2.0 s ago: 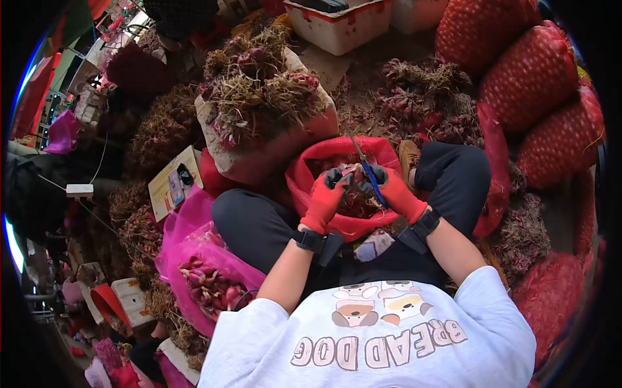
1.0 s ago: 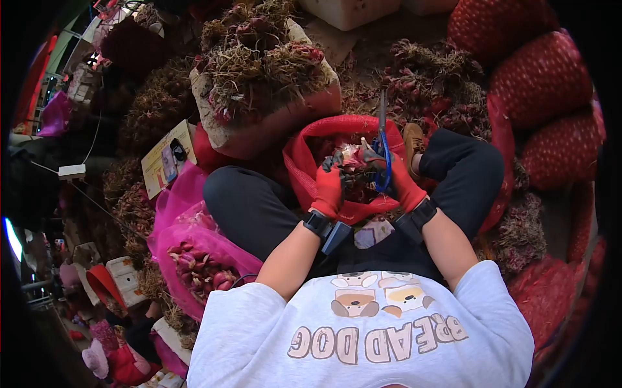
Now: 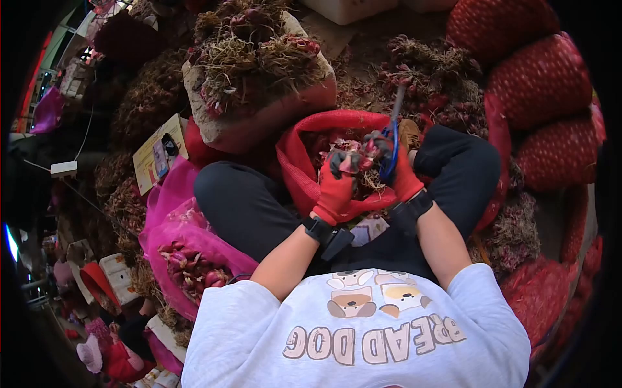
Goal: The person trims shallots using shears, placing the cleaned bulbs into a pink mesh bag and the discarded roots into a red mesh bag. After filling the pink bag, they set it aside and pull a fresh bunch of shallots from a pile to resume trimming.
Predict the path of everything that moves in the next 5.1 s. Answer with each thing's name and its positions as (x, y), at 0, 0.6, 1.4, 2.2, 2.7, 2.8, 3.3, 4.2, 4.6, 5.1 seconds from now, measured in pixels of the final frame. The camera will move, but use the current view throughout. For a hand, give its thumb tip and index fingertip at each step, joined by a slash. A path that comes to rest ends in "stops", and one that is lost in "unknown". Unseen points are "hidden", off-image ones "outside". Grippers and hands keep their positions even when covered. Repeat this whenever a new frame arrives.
blue-handled shears: (393, 133) (389, 131) (391, 128) (391, 130) (388, 132) (387, 132) (373, 143) (389, 135) (391, 139) (406, 137)
small cluster of shallots: (353, 160) (345, 149) (354, 151) (358, 155) (357, 150) (357, 151) (355, 161) (370, 161) (371, 163) (379, 163)
left hand: (347, 154)/(348, 155) (347, 164)/(348, 149) (343, 154)/(349, 159) (341, 153)/(348, 160) (350, 158)/(361, 149) (348, 154)/(362, 150) (348, 153)/(366, 166) (357, 181)/(362, 155) (354, 171)/(361, 164) (370, 179)/(369, 160)
right hand: (379, 140)/(370, 137) (372, 145)/(368, 138) (378, 139)/(367, 139) (382, 142)/(369, 142) (375, 144)/(370, 136) (375, 145)/(369, 139) (365, 157)/(360, 148) (381, 148)/(371, 142) (384, 153)/(375, 144) (390, 158)/(383, 158)

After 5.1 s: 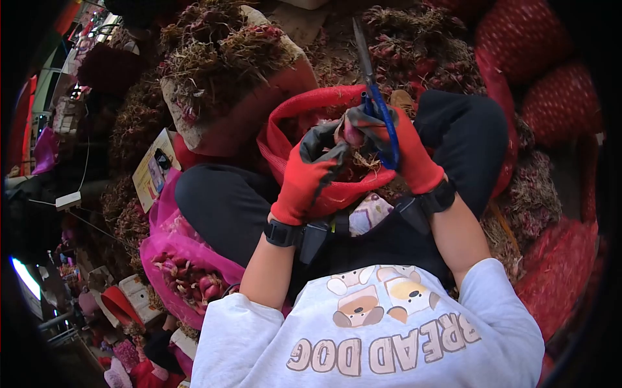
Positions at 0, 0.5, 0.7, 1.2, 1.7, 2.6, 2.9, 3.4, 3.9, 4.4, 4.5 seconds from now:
blue-handled shears: (373, 93) (396, 103) (390, 104) (364, 111) (382, 100) (360, 119) (362, 111) (351, 143) (355, 148) (359, 149) (360, 150)
small cluster of shallots: (350, 131) (345, 128) (338, 123) (335, 132) (347, 116) (325, 128) (332, 128) (305, 129) (307, 129) (312, 130) (313, 129)
left hand: (343, 151)/(340, 131) (343, 147)/(328, 121) (333, 138)/(321, 119) (321, 140)/(339, 143) (320, 129)/(338, 135) (322, 138)/(327, 129) (326, 143)/(335, 136) (301, 131)/(312, 132) (310, 128)/(315, 128) (306, 141)/(315, 129) (306, 141)/(316, 130)
right hand: (359, 121)/(351, 124) (356, 136)/(343, 116) (351, 133)/(343, 108) (344, 143)/(338, 125) (359, 121)/(353, 104) (352, 137)/(346, 122) (355, 135)/(353, 122) (349, 164)/(362, 145) (358, 161)/(367, 153) (361, 163)/(366, 160) (359, 163)/(363, 162)

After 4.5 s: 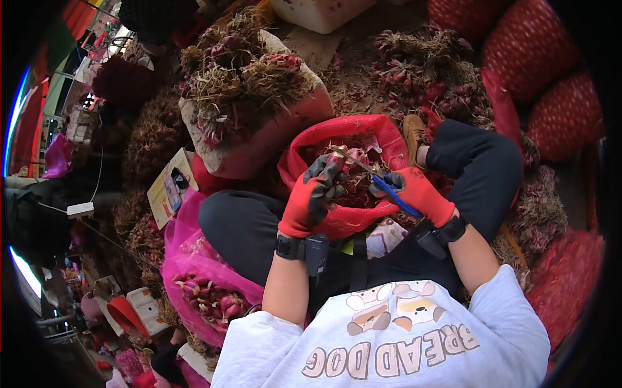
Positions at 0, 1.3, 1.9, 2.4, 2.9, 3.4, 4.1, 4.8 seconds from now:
blue-handled shears: (379, 180) (379, 174) (387, 148) (374, 170) (376, 173) (375, 171) (379, 165) (356, 187)
small cluster of shallots: (336, 161) (336, 163) (361, 167) (322, 156) (325, 158) (321, 158) (319, 162) (226, 267)
left hand: (330, 173)/(338, 161) (323, 164)/(334, 166) (360, 178)/(362, 161) (308, 155)/(326, 147) (328, 166)/(329, 150) (325, 161)/(326, 151) (324, 177)/(321, 149) (171, 246)/(194, 218)
right hand: (379, 193)/(381, 191) (382, 186)/(392, 174) (374, 166)/(368, 158) (379, 183)/(390, 172) (381, 187)/(392, 180) (378, 187)/(393, 173) (382, 181)/(393, 172) (350, 200)/(342, 191)

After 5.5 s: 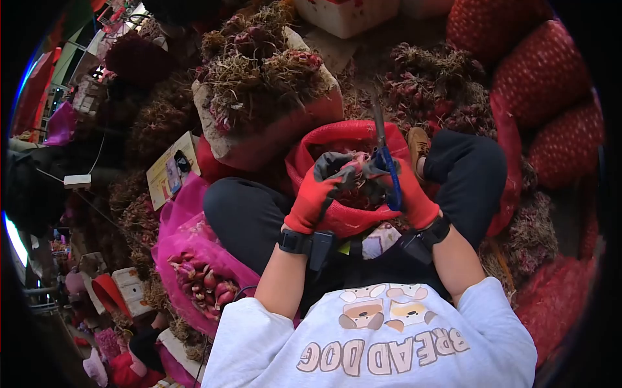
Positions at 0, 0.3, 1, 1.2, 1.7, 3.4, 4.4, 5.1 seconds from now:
blue-handled shears: (383, 150) (377, 159) (379, 175) (381, 171) (382, 183) hidden (353, 137) (372, 83)
small cluster of shallots: (352, 168) (333, 156) (341, 158) (333, 151) hidden hidden hidden hidden
left hand: (347, 169)/(353, 161) (311, 161)/(324, 148) (335, 158)/(339, 145) (319, 153)/(330, 142) (330, 173)/(334, 166) unknown
right hand: (371, 173)/(366, 170) (374, 174)/(385, 162) (382, 190)/(391, 181) (379, 191)/(384, 182) (389, 194)/(393, 179) unknown

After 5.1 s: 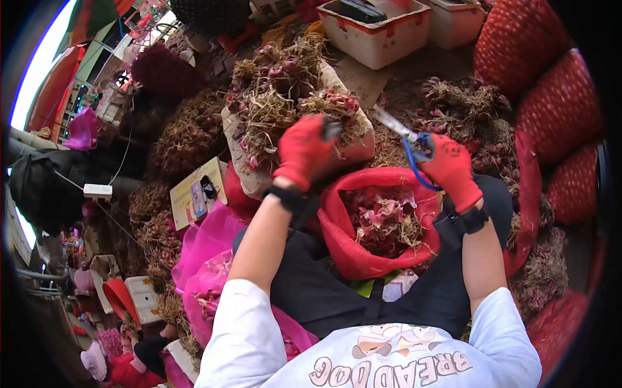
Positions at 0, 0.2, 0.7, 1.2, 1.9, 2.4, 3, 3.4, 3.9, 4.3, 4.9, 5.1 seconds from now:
blue-handled shears: (411, 140) (429, 128) (409, 142) (354, 159) (342, 152) (343, 138) (343, 140) (351, 131) (345, 136) (342, 139) (341, 138) (337, 137)
bunch of shallots with dry stalks: (330, 112) (321, 110) (315, 128) (317, 133) (319, 138) (321, 108) (329, 119) stops
clump of pink shallot bulbs: hidden hidden hidden hidden (298, 143) (303, 118) (307, 127) (303, 126) (302, 126) (301, 126) (280, 112) (282, 110)
left hand: (332, 133)/(323, 124) (365, 113)/(362, 99) (297, 130)/(283, 106) (306, 152)/(288, 126) (293, 141)/(292, 138) (306, 130)/(299, 111) (307, 139)/(300, 113) (304, 130)/(305, 117) (300, 134)/(303, 119) (302, 130)/(306, 121) (275, 119)/(277, 109) (277, 126)/(277, 111)
right hand: (411, 157)/(425, 144) (429, 145)/(444, 135) (413, 158)/(427, 146) (356, 164)/(352, 177) (345, 155)/(343, 180) (346, 143)/(344, 154) (345, 148)/(342, 153) (355, 133)/(355, 159) (344, 136)/(344, 162) (344, 149)/(341, 154) (341, 142)/(346, 168) (334, 141)/(343, 164)

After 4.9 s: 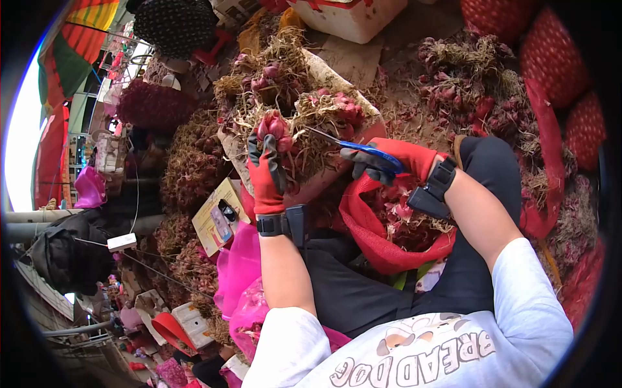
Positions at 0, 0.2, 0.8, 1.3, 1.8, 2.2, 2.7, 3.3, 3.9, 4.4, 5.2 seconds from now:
blue-handled shears: (349, 146) (344, 145) (347, 143) (340, 147) (389, 133) (446, 201) (442, 209) (432, 209) (460, 184) (441, 195) (443, 203)
clump of pink shallot bulbs: (274, 131) (275, 129) (269, 130) (276, 128) (331, 155) (419, 213) (423, 221) (421, 222) (433, 209) (427, 217) (427, 222)
left hand: (271, 141)/(269, 128) (274, 148)/(270, 132) (266, 137)/(262, 121) (266, 135)/(267, 120) (325, 177)/(326, 146) (419, 229)/(412, 195) (420, 228)/(416, 212) (419, 231)/(423, 229) (407, 217)/(395, 202) (411, 220)/(414, 214) (414, 217)/(416, 208)
right hand: (349, 152)/(362, 176) (342, 153)/(357, 173) (344, 151)/(362, 170) (336, 152)/(346, 181) (380, 155)/(370, 163) (438, 208)/(434, 194) (434, 220)/(427, 208) (429, 221)/(425, 209) (450, 200)/(440, 188) (437, 212)/(428, 204) (440, 213)/(435, 216)

